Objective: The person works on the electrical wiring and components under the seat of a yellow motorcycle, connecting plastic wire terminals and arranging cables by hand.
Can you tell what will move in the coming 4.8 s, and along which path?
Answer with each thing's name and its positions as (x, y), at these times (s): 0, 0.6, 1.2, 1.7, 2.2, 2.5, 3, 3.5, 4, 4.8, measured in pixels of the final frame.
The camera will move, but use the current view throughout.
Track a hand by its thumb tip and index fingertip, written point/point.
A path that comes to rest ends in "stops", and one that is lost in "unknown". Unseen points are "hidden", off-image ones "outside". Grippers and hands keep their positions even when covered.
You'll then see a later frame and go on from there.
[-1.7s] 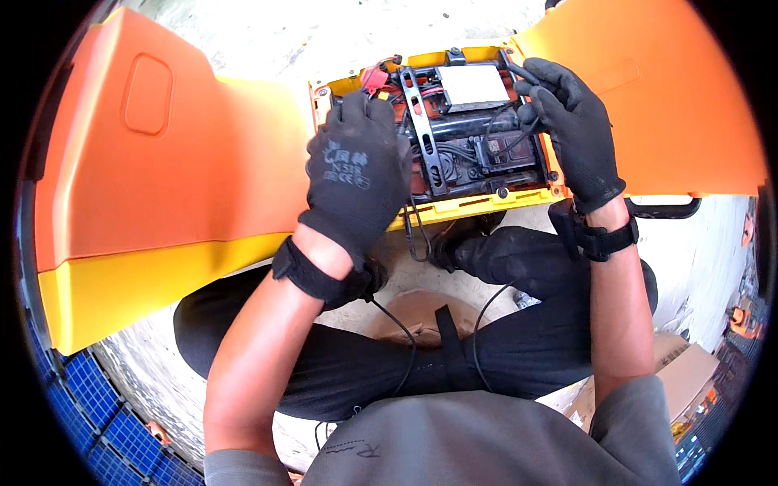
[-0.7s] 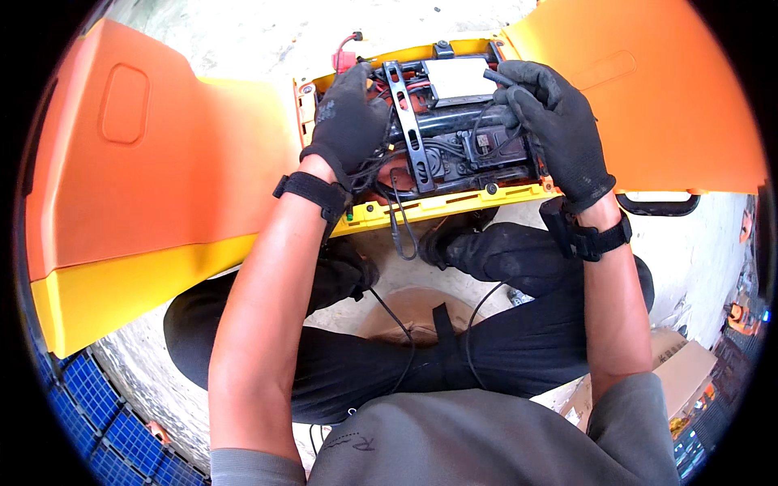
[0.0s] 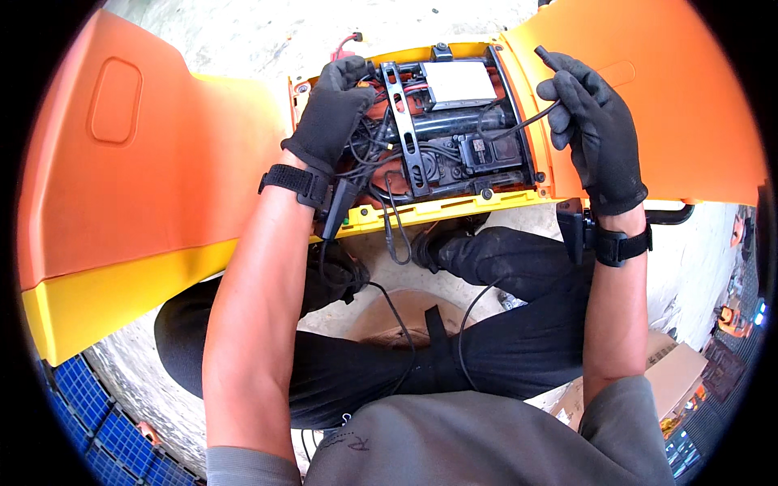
long black cable with black plug: (545, 112) (553, 60) (565, 59) (528, 77) (486, 106) (478, 118) (507, 79) (530, 123) (521, 146) (500, 148)
left hand: (373, 91)/(371, 66) (368, 111)/(379, 93) (379, 94)/(388, 81) (380, 91)/(395, 82) (382, 86)/(395, 80) (382, 87)/(396, 80) (380, 89)/(393, 83) (360, 86)/(370, 81) (418, 252)/(436, 223) (451, 403)/(451, 381)
right hand: (569, 75)/(544, 58) (627, 75)/(608, 46) (657, 81)/(623, 48) (620, 73)/(567, 48) (521, 90)/(495, 78) (505, 107)/(485, 89) (561, 74)/(540, 60) (556, 74)/(541, 62) (533, 110)/(529, 97) (520, 111)/(513, 87)

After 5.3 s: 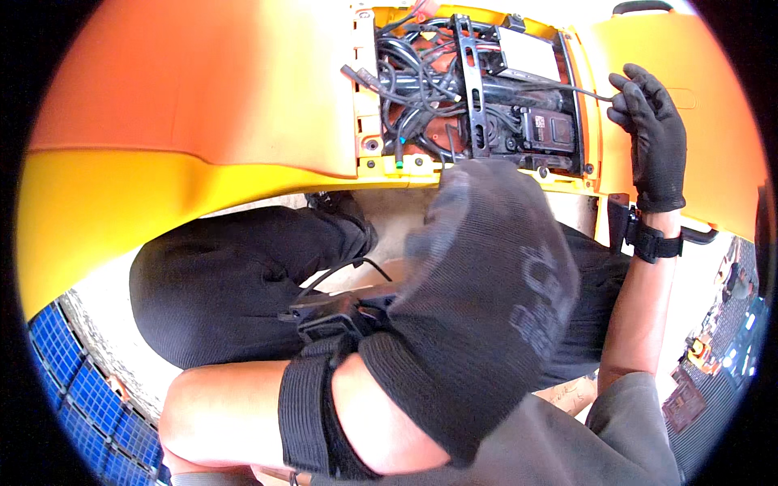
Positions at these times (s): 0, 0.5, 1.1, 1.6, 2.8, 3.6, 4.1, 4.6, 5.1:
long black cable with black plug: (583, 91) (595, 103) (592, 61) (456, 50) stops
black cable with blue connector: (360, 78) (360, 78) (360, 78) (360, 78) (360, 78) (360, 78) (405, 130) (456, 139) (517, 106)
left hand: (519, 360)/(518, 337) (487, 260)/(479, 247) (479, 252)/(481, 228) (474, 250)/(471, 231) (474, 328)/(464, 313) (473, 302)/(466, 287) (476, 313)/(478, 292) stops
right hand: (632, 85)/(626, 67) (641, 93)/(631, 70) (676, 101)/(665, 68) (567, 106)/(549, 89) (499, 162)/(485, 143) (458, 108)/(453, 95) (414, 136)/(419, 99) (465, 146)/(463, 122) (504, 116)/(497, 93)

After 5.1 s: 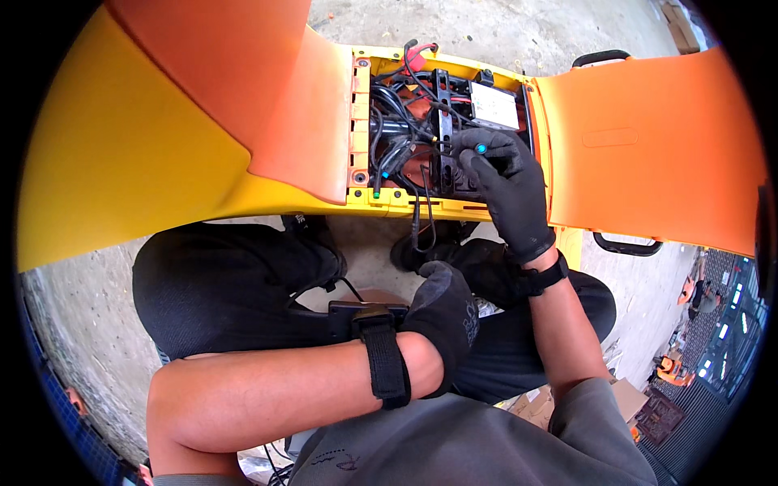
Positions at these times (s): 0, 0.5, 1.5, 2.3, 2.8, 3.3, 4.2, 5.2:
black cable with blue connector: (479, 149) (497, 141) (485, 157) (462, 183) (507, 152) (508, 150) hidden (354, 158)
black cable with blue connector: (385, 173) (396, 152) (423, 101) (442, 55) (450, 81) (436, 74) (437, 144) (400, 70)
left hand: (443, 323)/(442, 306) (400, 164)/(397, 155) (420, 66)/(434, 64) (435, 68)/(441, 55) (433, 93)/(436, 70) (427, 91)/(422, 73) (437, 157)/(449, 141) (408, 82)/(389, 82)
right hand: (468, 157)/(464, 138) (478, 148)/(473, 131) (479, 171)/(470, 145) (470, 190)/(461, 167) (501, 163)/(495, 145) (503, 153)/(489, 143) (498, 154)/(489, 138) (432, 202)/(425, 171)

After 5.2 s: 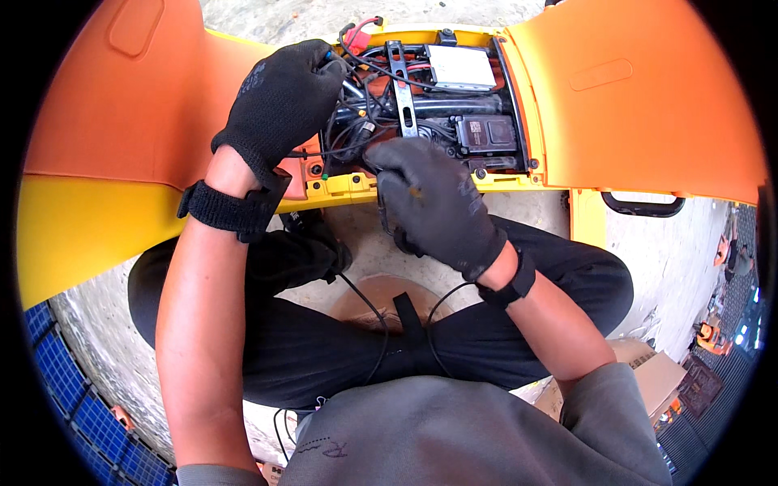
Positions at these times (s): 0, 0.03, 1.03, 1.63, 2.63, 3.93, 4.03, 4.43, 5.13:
left hand: (340, 64)/(327, 69) (339, 64)/(327, 68) (330, 97)/(329, 94) (328, 100)/(326, 96) (318, 115)/(325, 109) (348, 124)/(372, 102) (342, 126)/(363, 100) (338, 128)/(356, 97) (335, 102)/(340, 93)
right hand: (389, 182)/(376, 151) (394, 174)/(384, 141) (394, 143)/(389, 125) (405, 135)/(396, 123) (367, 207)/(362, 177) (373, 178)/(374, 124) (375, 174)/(378, 126) (398, 153)/(401, 128) (428, 130)/(428, 128)

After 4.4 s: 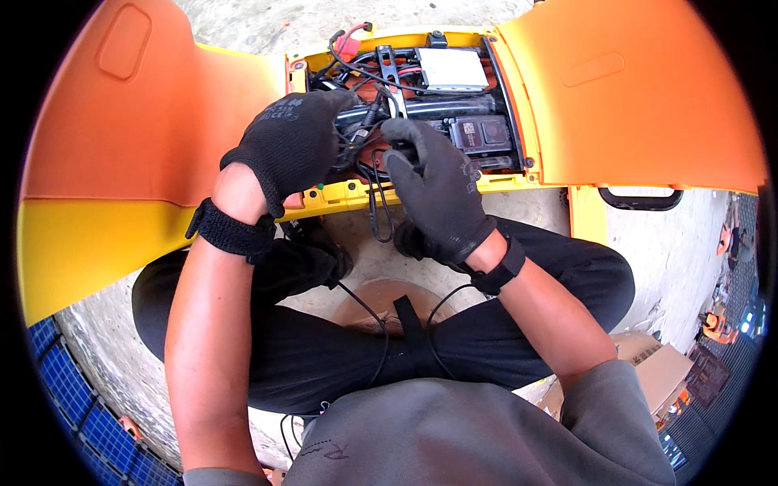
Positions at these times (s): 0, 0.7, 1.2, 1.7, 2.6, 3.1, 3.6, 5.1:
black cable with blue connector: hidden hidden hidden (291, 162) (291, 162) (311, 193) (311, 192) hidden
black cable with green connector: (320, 185) (320, 185) (320, 185) (320, 185) (320, 185) (320, 185) hidden (346, 168)
left hand: (331, 136)/(349, 104) (327, 110)/(333, 101) (331, 88)/(330, 87) (331, 73)/(335, 77) (332, 80)/(335, 78) (335, 80)/(338, 77) (330, 81)/(337, 79) (327, 93)/(331, 93)
right hand: (392, 159)/(394, 133) (421, 133)/(422, 132) (412, 135)/(414, 141) (412, 133)/(411, 131) (368, 173)/(352, 151) (348, 189)/(324, 158) (338, 199)/(325, 168) (348, 179)/(335, 155)

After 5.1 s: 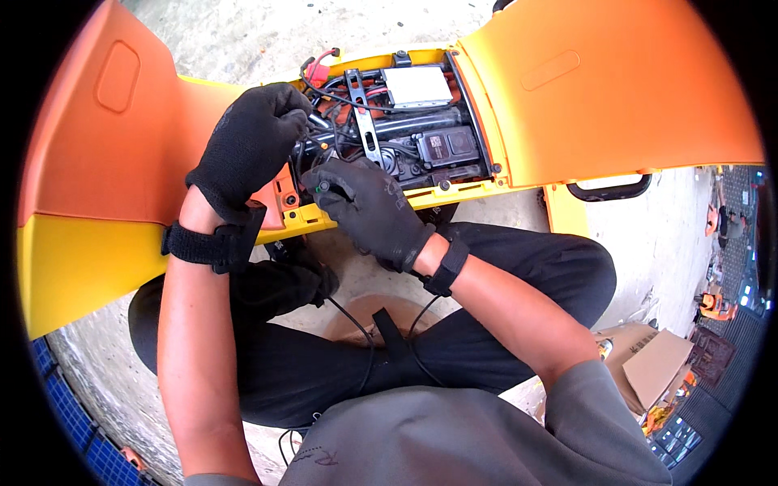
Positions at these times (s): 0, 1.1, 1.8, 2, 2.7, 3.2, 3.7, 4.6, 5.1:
black cable with green connector: (321, 188) (300, 201) (300, 201) (312, 213) (306, 160) (307, 164) (308, 168) hidden hidden
left hand: (299, 119)/(303, 118) (307, 109)/(310, 106) (311, 108)/(315, 101) (307, 107)/(311, 100) (307, 100)/(307, 98) (316, 97)/(315, 92) (311, 93)/(309, 99) (313, 100)/(310, 105) (312, 100)/(314, 99)
right hand: (323, 198)/(310, 177) (339, 180)/(332, 166) (331, 187)/(311, 162) (334, 184)/(317, 163) (338, 175)/(326, 154) (316, 171)/(320, 161) (333, 168)/(324, 157) (346, 186)/(334, 166) (379, 171)/(384, 165)

